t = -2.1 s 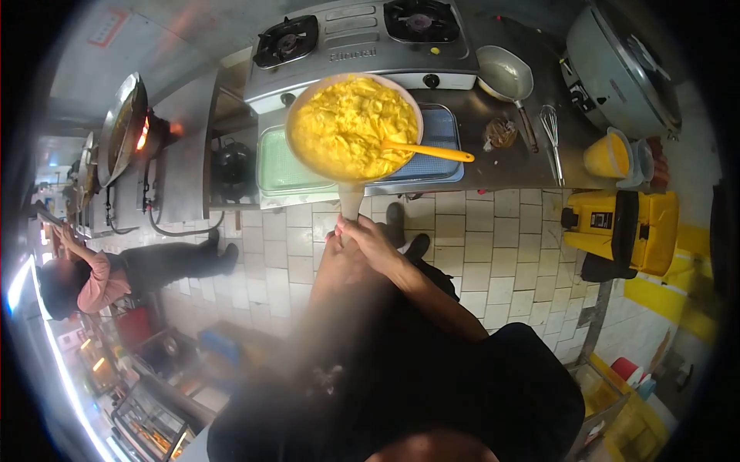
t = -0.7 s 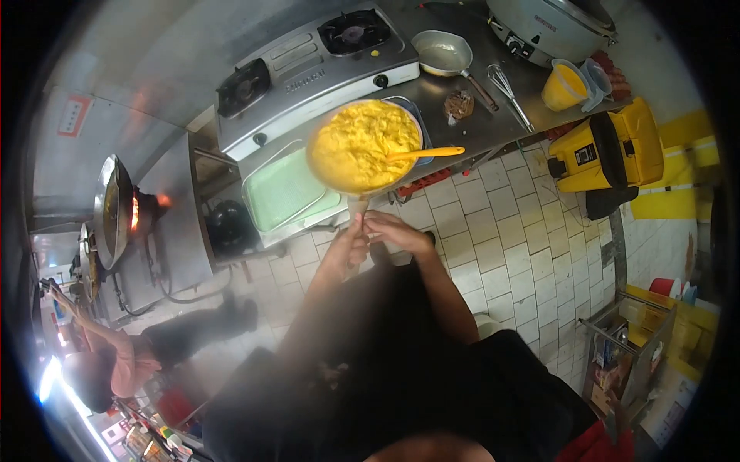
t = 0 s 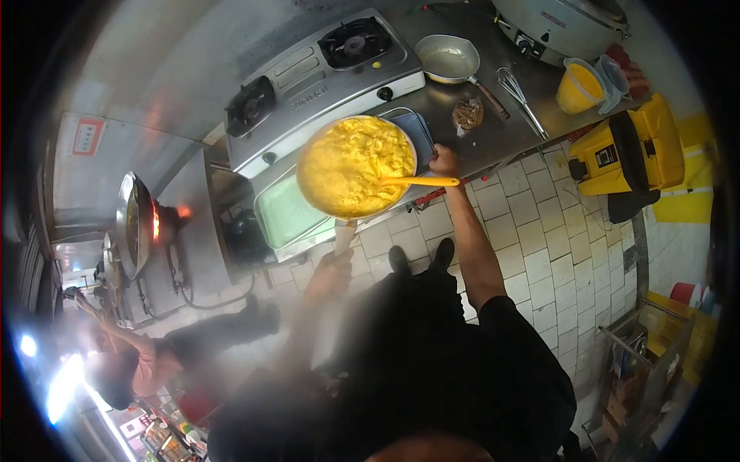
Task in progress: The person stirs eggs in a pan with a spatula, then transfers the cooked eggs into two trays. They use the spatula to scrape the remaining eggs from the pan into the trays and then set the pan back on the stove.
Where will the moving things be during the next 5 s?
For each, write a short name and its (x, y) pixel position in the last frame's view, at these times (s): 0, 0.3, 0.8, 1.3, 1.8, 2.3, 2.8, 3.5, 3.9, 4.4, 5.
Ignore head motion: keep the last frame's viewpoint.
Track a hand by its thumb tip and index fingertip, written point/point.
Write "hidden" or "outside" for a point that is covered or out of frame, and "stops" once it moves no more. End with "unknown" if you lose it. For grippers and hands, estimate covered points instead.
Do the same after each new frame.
frying pan: (356, 166) (347, 169) (340, 172) (332, 175) (336, 172) stops
orange spatula: (416, 180) (416, 180) (383, 188) (353, 206) (386, 176) (400, 166) (404, 171) (411, 170) (378, 107) (366, 108) (350, 96)
left hand: (351, 251)/(347, 260) (342, 253)/(336, 261) (339, 255)/(331, 264) (335, 253)/(329, 263) (340, 254)/(334, 269) (343, 254)/(338, 266) (338, 255)/(332, 267) (334, 256)/(328, 265) (333, 255)/(327, 266) (334, 260)/(337, 266) (332, 255)/(329, 267)
right hand: (432, 156)/(433, 149) (431, 150)/(431, 147) (399, 189)/(403, 182) (402, 177)/(406, 180) (424, 171)/(426, 172) (430, 175)/(430, 170) (434, 184)/(435, 182) (446, 187)/(444, 193) (419, 109)/(418, 110) (394, 99)/(398, 99) (388, 84)/(390, 84)

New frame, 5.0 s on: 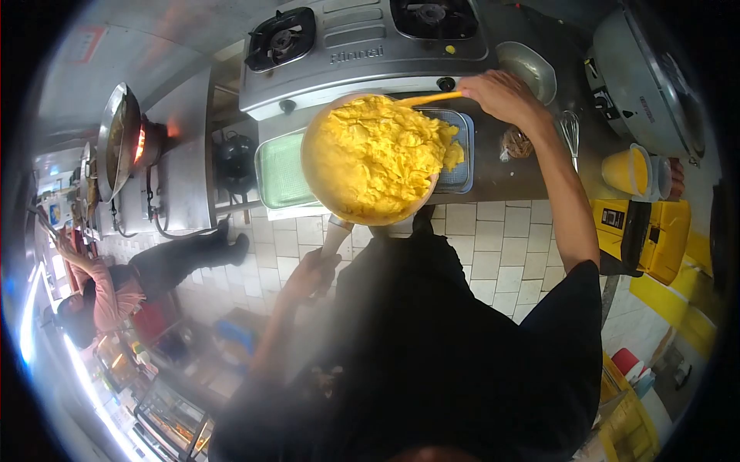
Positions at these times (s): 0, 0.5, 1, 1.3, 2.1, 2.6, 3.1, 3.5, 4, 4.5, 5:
orange spatula: (427, 99) (418, 105) (443, 130) (454, 136) (431, 197) (425, 201) (436, 194) (439, 191) (439, 190) (446, 182) (456, 171)
right hand: (467, 93)/(467, 92) (447, 95)/(449, 96) (477, 121)/(478, 121) (492, 128)/(491, 128) (471, 200)/(467, 197) (443, 212)/(446, 208) (456, 207)/(458, 205) (461, 211)/(463, 206) (462, 217)/(464, 213) (466, 218)/(466, 213) (473, 211)/(473, 198)

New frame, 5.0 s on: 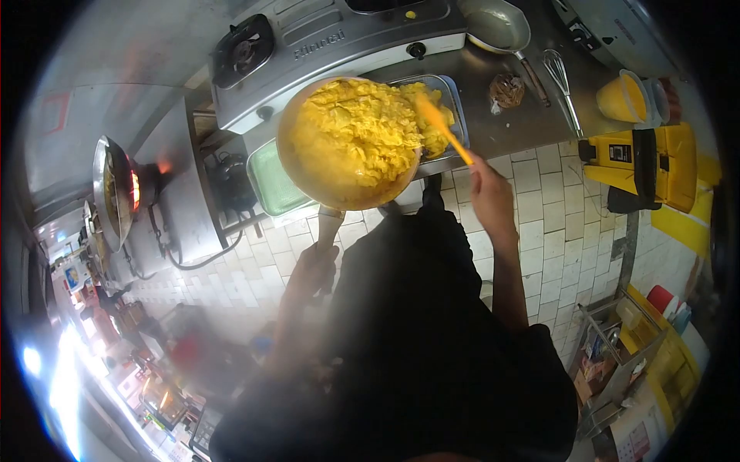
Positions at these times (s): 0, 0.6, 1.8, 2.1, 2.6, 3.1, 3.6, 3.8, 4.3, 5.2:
orange spatula: (446, 132) (421, 154) (440, 132) (445, 132) (417, 90) (392, 78) (419, 96) (434, 98) (416, 156) (438, 141)
left hand: (336, 247)/(333, 261) (336, 248)/(334, 262) (323, 248)/(318, 261) (322, 248)/(319, 259) (322, 247)/(317, 259) (328, 255)/(327, 257) (325, 250)/(325, 259) (325, 252)/(322, 261) (328, 253)/(325, 264) (331, 258)/(325, 272)
right hand: (474, 170)/(471, 156) (439, 180)/(435, 159) (470, 160)/(469, 153) (474, 151)/(460, 158) (464, 100)/(458, 94) (421, 64)/(404, 67) (466, 83)/(445, 80) (481, 87)/(462, 81) (458, 146)/(446, 141) (470, 160)/(465, 147)

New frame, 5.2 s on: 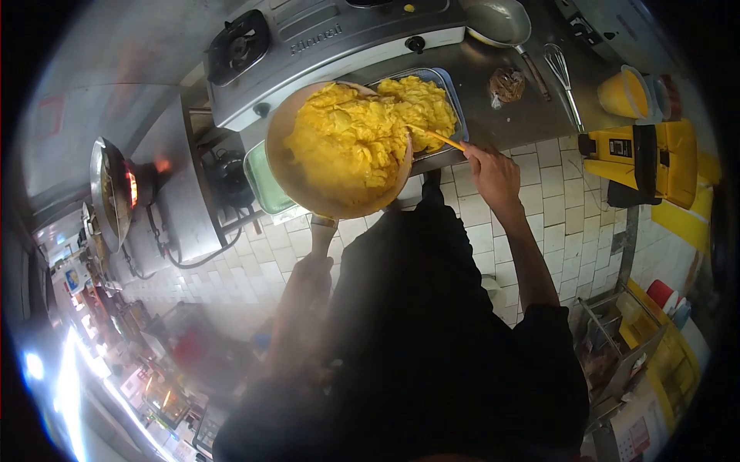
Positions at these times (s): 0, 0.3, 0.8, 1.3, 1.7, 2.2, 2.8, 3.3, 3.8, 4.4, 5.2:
frying pan: (339, 150) (336, 155) (333, 158) (334, 165) (336, 161) (333, 168) (330, 170) (328, 175) (325, 174) (324, 176) (323, 181)
orange spatula: (438, 137) (429, 149) (411, 168) (415, 156) (417, 147) (410, 144) (408, 172) (400, 159) (397, 151) stops
left hand: (332, 258)/(326, 272) (330, 263)/(326, 280) (333, 266)/(327, 281) (336, 273)/(329, 288) (335, 270)/(328, 284) (330, 277)/(325, 291) (319, 277)/(317, 293) (327, 283)/(322, 296) (323, 284)/(320, 295) (322, 287)/(319, 296) (315, 291)/(312, 301)
right hand: (471, 157)/(466, 144) (466, 162)/(462, 153) (435, 178)/(432, 169) (442, 174)/(440, 164) (444, 163)/(442, 156) (440, 167)/(440, 158) (448, 190)/(442, 178) (429, 177)/(422, 164) (422, 171)/(418, 159) (417, 168)/(415, 157) (423, 173)/(422, 163)

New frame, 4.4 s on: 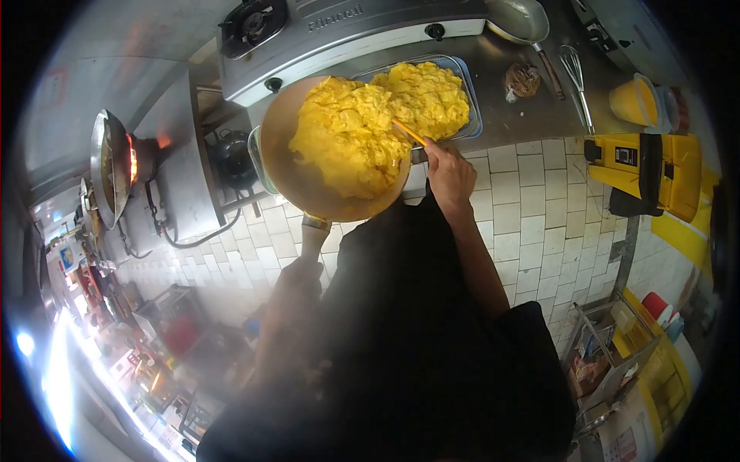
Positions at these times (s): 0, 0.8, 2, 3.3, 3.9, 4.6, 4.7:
frying pan: (335, 149) (334, 155) (308, 168) (267, 166) (219, 143) (218, 157) (219, 158)
orange spatula: (410, 133) (411, 132) (399, 92) (330, 108) (330, 102) (321, 104) (320, 104)
left hand: (325, 265)/(321, 276) (317, 270)/(313, 281) (303, 284)/(298, 296) (252, 236)/(264, 233) (161, 227)/(203, 200) (192, 202)/(195, 203) (185, 199)/(202, 215)
right hand: (429, 152)/(427, 141) (435, 157)/(435, 147) (435, 113)/(429, 101) (358, 99)/(352, 99) stops

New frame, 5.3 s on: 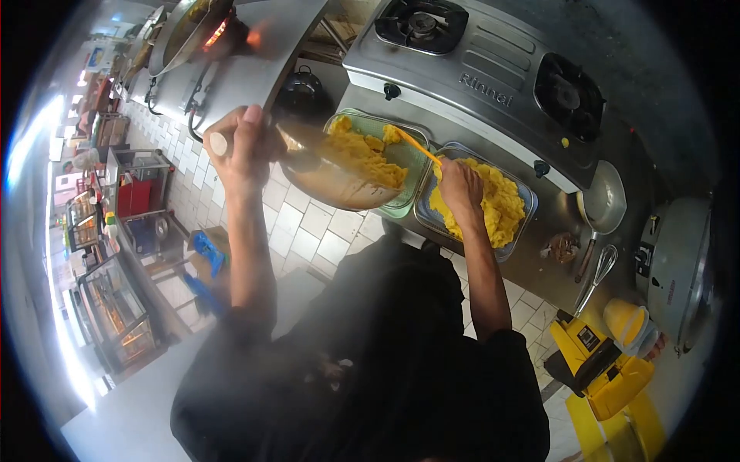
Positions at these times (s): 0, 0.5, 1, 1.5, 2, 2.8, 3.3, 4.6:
frying pan: (335, 166) (343, 165) (341, 158) (337, 154) (340, 154) (350, 147) (350, 138) (613, 88)
orange spatula: (417, 146) (416, 142) (393, 140) (395, 134) (400, 137) (403, 139) (420, 128) (542, 278)
left hand: (251, 105)/(249, 145) (261, 101)/(257, 139) (244, 104)/(243, 142) (222, 103)/(221, 142) (193, 96)/(198, 138) (182, 37)/(217, 43) (134, 92)/(147, 114) (538, 56)/(531, 65)
right hand: (449, 168)/(445, 165) (444, 165)/(438, 156) (424, 148)/(417, 146) (430, 146)/(418, 137) (434, 148)/(424, 140) (436, 153)/(426, 145) (451, 154)/(445, 145) (532, 322)/(533, 314)

